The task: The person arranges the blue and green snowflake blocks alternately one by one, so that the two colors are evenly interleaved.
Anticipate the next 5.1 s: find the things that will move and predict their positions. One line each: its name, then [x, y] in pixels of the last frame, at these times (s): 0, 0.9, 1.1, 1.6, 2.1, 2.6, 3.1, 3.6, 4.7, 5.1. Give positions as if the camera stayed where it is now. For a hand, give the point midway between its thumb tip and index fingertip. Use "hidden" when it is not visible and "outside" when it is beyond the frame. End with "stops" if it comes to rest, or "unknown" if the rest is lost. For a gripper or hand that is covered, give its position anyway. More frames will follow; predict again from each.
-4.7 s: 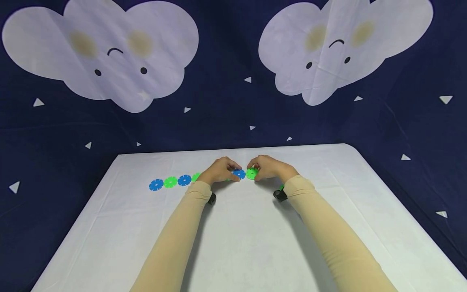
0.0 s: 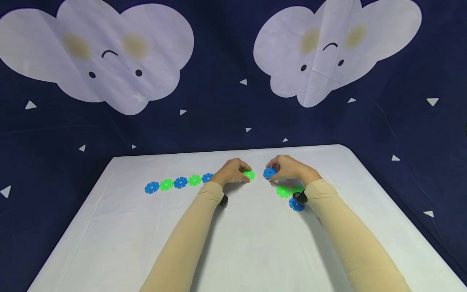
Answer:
left hand: [252, 176] [251, 176] [251, 176] [251, 176] [252, 176] [260, 175] stops
right hand: [268, 174] [261, 176] [260, 176] [261, 176] [274, 179] [279, 190] [282, 194] stops

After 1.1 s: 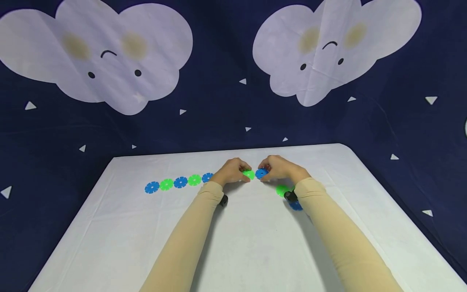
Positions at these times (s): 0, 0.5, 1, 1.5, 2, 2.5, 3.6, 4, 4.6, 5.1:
green snowflake block: [282, 191] [282, 191] [282, 191] [282, 191] [282, 190] [282, 190] [282, 191] [283, 189] [283, 188] [277, 177]
left hand: [251, 176] [251, 175] [252, 176] [260, 174] stops
right hand: [260, 175] [261, 176] [274, 178] [279, 189] [282, 193] [282, 192] [283, 193] [283, 191] [282, 190] [277, 179]

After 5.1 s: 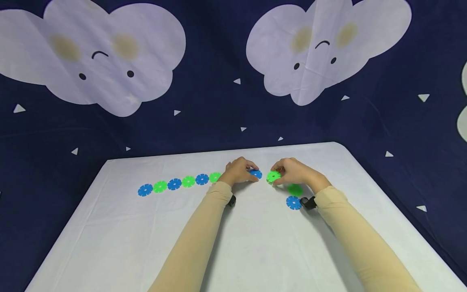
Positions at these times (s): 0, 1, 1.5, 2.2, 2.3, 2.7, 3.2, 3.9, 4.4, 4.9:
left hand: [259, 175] [259, 175] [259, 175] [259, 175] [259, 175] [259, 175] [260, 174] [268, 173] stops
right hand: [273, 179] [268, 174] [268, 174] [280, 180] [281, 182] [286, 192] [292, 200] [293, 201] [293, 204] [294, 205]

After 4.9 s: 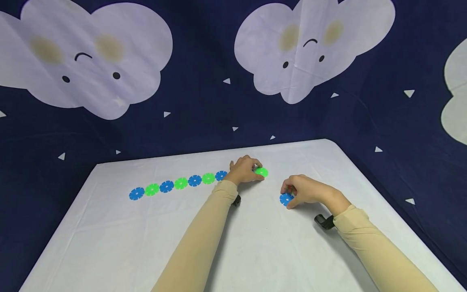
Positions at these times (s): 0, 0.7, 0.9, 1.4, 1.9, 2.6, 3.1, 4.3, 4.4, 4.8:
blue snowflake block: [287, 199] [289, 198] [289, 199] [288, 199] [284, 192] [282, 178] [279, 173] [275, 171] stops
right hand: [287, 203] [288, 202] [286, 202] [289, 204] [284, 194] [282, 179] [280, 175] [276, 172] stops

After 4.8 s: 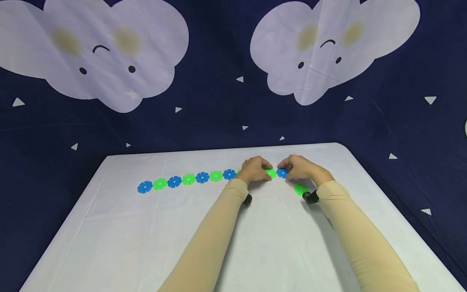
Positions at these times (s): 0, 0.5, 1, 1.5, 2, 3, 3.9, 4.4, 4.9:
green snowflake block: [301, 190] [301, 190] [301, 190] [302, 190] [301, 190] [304, 191] [304, 185] [303, 175] [300, 172]
left hand: [273, 174] [272, 174] [275, 172] [288, 171] stops
right hand: [284, 173] [283, 172] [293, 176] [298, 189] [298, 191] [301, 194] [303, 187] [302, 176] [298, 173]

